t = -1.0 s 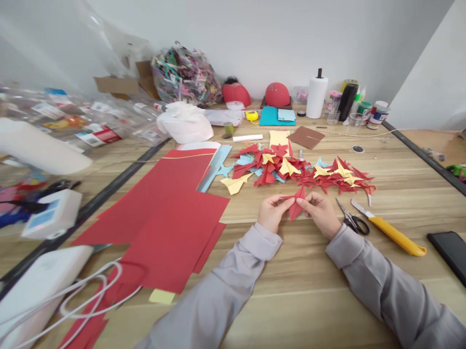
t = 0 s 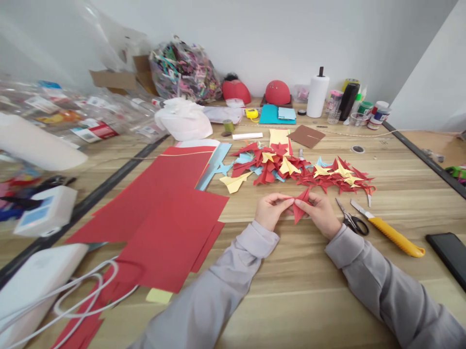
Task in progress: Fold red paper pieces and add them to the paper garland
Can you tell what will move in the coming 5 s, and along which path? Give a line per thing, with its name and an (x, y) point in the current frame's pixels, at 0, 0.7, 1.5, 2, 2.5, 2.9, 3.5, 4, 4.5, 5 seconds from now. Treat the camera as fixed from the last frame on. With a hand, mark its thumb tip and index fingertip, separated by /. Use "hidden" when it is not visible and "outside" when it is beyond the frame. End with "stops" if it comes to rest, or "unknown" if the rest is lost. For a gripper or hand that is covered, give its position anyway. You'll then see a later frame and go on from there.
left hand: (296, 200)/(293, 198) (285, 188)/(290, 199) (287, 195)/(287, 194) (291, 200)/(291, 196) (288, 197)/(291, 195) (286, 196)/(291, 195) (289, 198)/(291, 195) (287, 196)/(290, 195) (292, 199)/(291, 193) (290, 195)/(290, 196)

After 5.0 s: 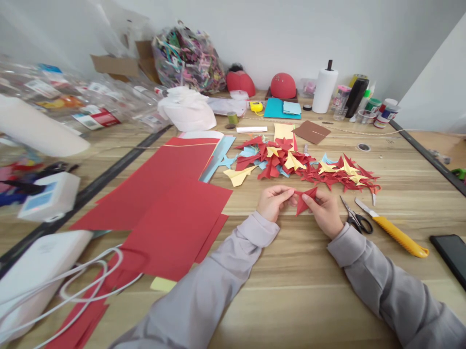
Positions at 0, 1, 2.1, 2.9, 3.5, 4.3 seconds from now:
red folded paper star: (303, 200) (306, 199) (299, 191) (292, 192) (298, 197) (303, 193)
left hand: (296, 191)/(295, 192) (291, 186)/(290, 191) (289, 185)/(285, 187) (297, 196)/(290, 188) (303, 200)/(299, 189) (301, 195)/(290, 189)
right hand: (303, 196)/(300, 199) (304, 194)/(303, 198) (321, 183)/(307, 198) (305, 194)/(303, 204) (301, 198)/(302, 201) (307, 191)/(307, 195)

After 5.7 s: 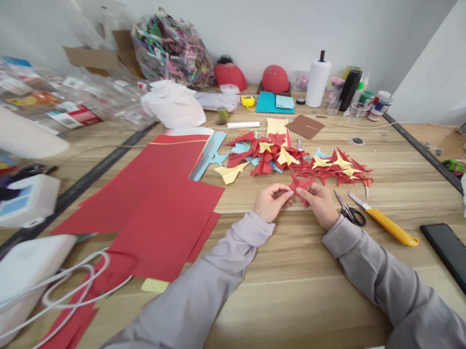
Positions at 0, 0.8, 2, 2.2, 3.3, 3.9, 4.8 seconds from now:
left hand: (296, 193)/(293, 192) (294, 190)/(283, 192) (293, 189)/(283, 189) (290, 187)/(282, 181) (292, 189)/(285, 191) stops
right hand: (297, 188)/(299, 194) (292, 194)/(294, 204) stops

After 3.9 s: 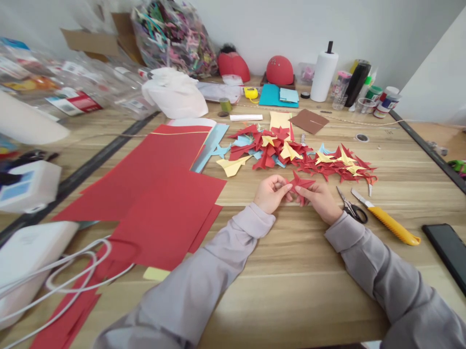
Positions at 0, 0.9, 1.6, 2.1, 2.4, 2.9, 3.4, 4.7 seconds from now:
left hand: (296, 184)/(287, 187) (296, 183)/(287, 186) (297, 187)/(285, 183) (296, 186)/(283, 182) (299, 190)/(285, 182) (297, 188)/(287, 180) (299, 191)/(289, 181) (294, 184)/(287, 177)

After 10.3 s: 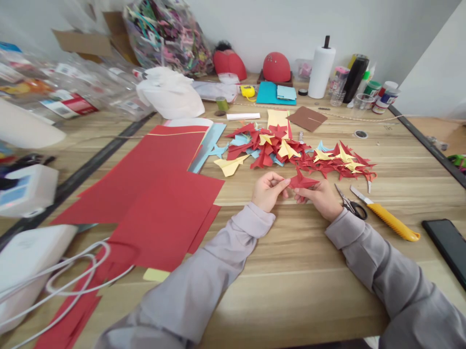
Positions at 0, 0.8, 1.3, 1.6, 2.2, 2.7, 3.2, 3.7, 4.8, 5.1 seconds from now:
left hand: (293, 180)/(283, 183) (296, 185)/(285, 181) (297, 186)/(288, 179) (295, 185)/(285, 178) (298, 189)/(288, 182) (296, 186)/(286, 179) (298, 189)/(288, 181) (297, 188)/(287, 180) (296, 187)/(288, 179) (293, 184)/(290, 177)

